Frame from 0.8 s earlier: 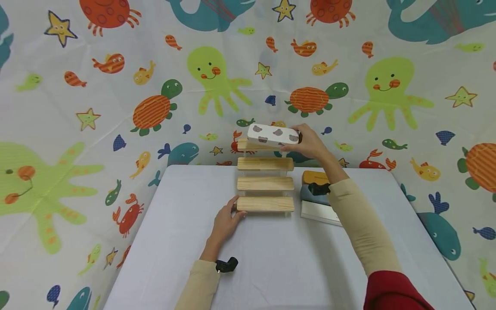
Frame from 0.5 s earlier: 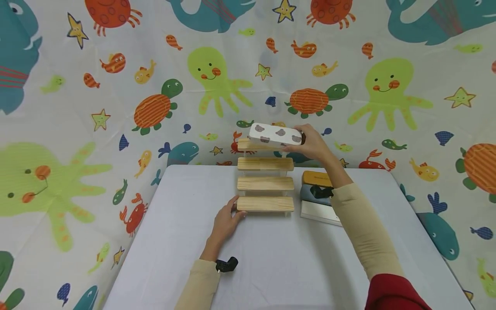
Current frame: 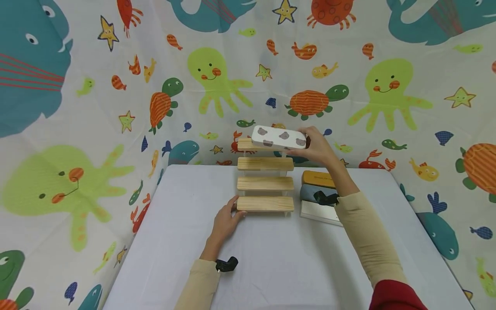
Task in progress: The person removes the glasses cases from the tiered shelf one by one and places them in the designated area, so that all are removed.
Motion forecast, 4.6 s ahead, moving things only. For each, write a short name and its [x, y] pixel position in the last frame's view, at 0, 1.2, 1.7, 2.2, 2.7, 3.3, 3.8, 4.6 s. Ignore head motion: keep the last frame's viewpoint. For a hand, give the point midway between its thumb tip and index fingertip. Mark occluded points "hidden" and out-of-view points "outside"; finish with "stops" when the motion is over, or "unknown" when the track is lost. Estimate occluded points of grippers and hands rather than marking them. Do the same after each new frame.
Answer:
white glasses case with bear pattern: [279, 138] [292, 154] [300, 162] [306, 178] [313, 193] [318, 209] [324, 219] [325, 229]
right hand: [287, 143] [302, 160] [310, 169] [316, 184] [322, 198] [326, 213] [331, 224] [333, 232]

